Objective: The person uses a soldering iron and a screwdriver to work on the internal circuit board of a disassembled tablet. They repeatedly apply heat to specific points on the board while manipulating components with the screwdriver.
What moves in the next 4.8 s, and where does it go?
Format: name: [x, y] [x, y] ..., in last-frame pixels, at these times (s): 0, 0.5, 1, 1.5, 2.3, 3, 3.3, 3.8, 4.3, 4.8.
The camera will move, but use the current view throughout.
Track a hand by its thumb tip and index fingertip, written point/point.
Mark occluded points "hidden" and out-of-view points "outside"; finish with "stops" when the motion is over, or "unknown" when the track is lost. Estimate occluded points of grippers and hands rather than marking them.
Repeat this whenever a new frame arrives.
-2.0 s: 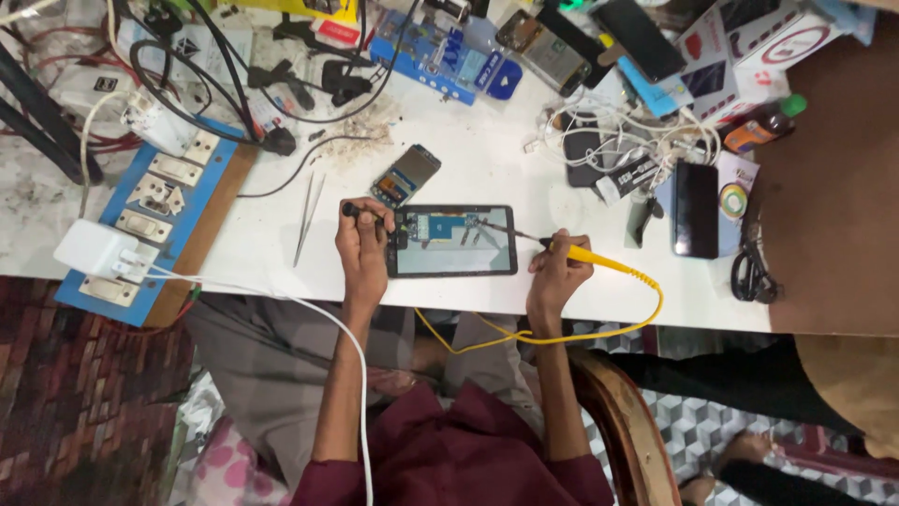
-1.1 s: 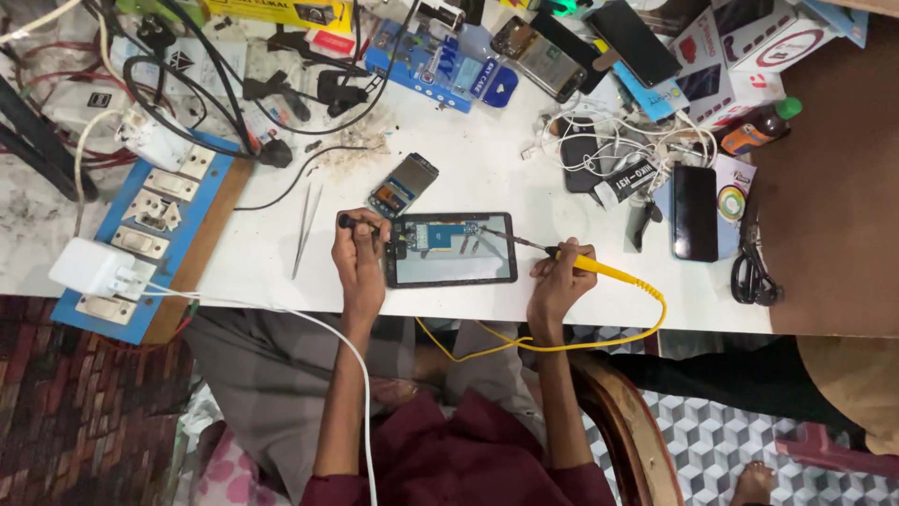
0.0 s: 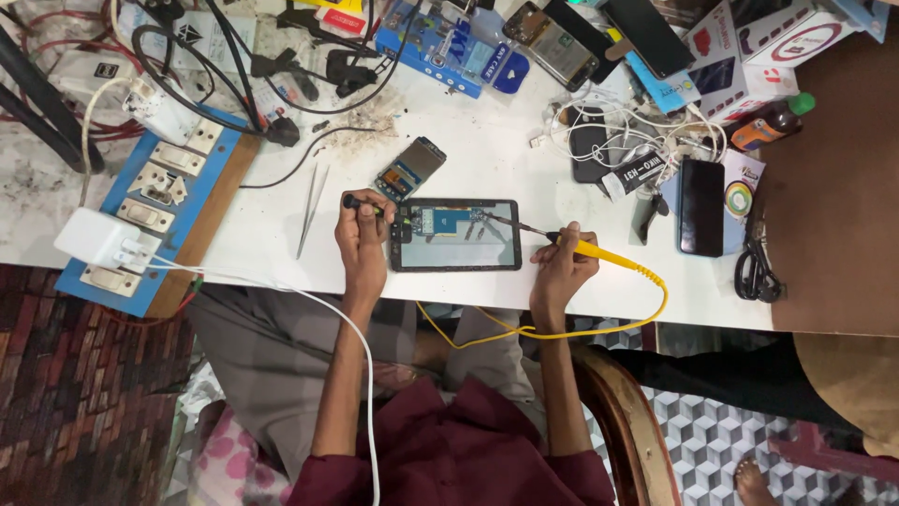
small black screwdriver: [365, 207] [365, 207] [364, 207] [365, 208] [367, 209] [366, 206] [365, 206] [368, 207] [360, 208] [432, 184]
left hand: [367, 202]/[382, 205] [366, 201]/[381, 205] [367, 203]/[381, 204] [365, 204]/[381, 206] [366, 202]/[381, 204] [366, 204]/[381, 204] [366, 205]/[381, 204] [367, 204]/[383, 204] [346, 196]/[366, 198] [424, 171]/[442, 175]

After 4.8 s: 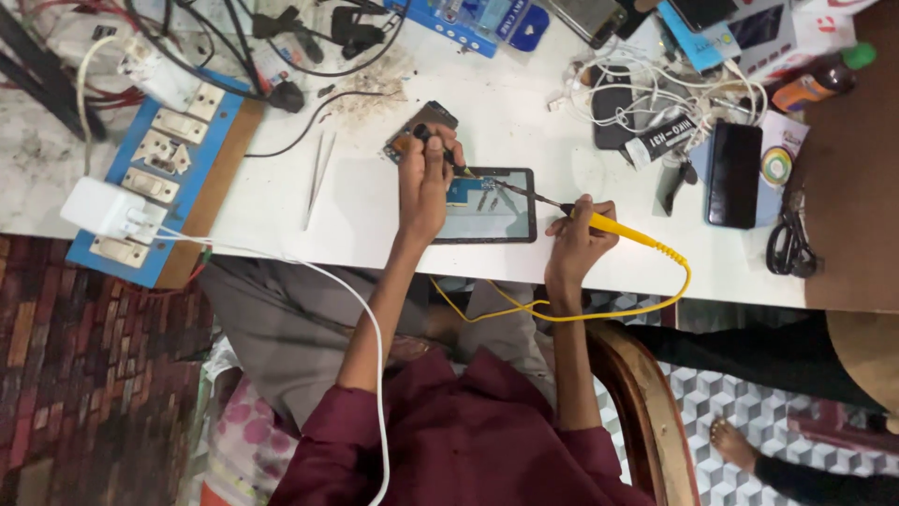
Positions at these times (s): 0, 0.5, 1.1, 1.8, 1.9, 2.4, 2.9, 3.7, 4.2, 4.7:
left hand: [435, 136]/[454, 141] [454, 138]/[470, 143] [448, 136]/[467, 145] [450, 139]/[468, 144] [449, 139]/[470, 144] [455, 144]/[471, 148] [452, 142]/[468, 148] stops
right hand: [587, 196]/[581, 217] [587, 198]/[581, 217] [594, 195]/[584, 216] [593, 198]/[583, 218] [593, 198]/[583, 217] [592, 201]/[585, 220] [590, 197]/[583, 218] [586, 201]/[580, 220] [606, 204]/[600, 205] [604, 205]/[597, 205]

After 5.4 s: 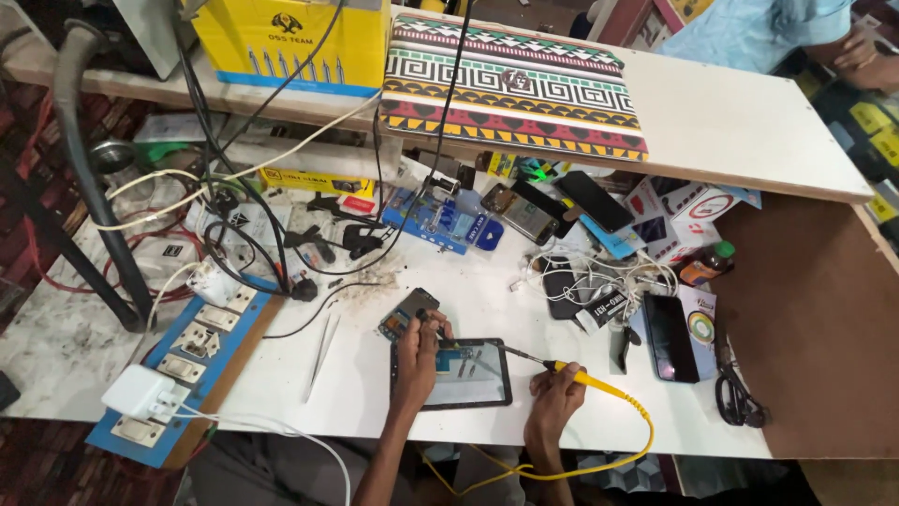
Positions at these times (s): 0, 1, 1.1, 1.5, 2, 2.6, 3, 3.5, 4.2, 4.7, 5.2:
yellow soldering iron: [576, 374] [563, 374] [565, 374] [569, 364] [573, 369] [563, 371] [563, 369] [565, 366] [562, 366] [553, 365] [553, 364]
right hand: [575, 362]/[559, 373] [559, 362]/[545, 373] [562, 361]/[547, 374] [582, 367]/[561, 364] [587, 368]/[565, 364] [566, 356]/[551, 366] [575, 365]/[552, 364] [551, 357]/[558, 349] [554, 355]/[570, 353] [540, 354]/[557, 357] [541, 353]/[554, 355]

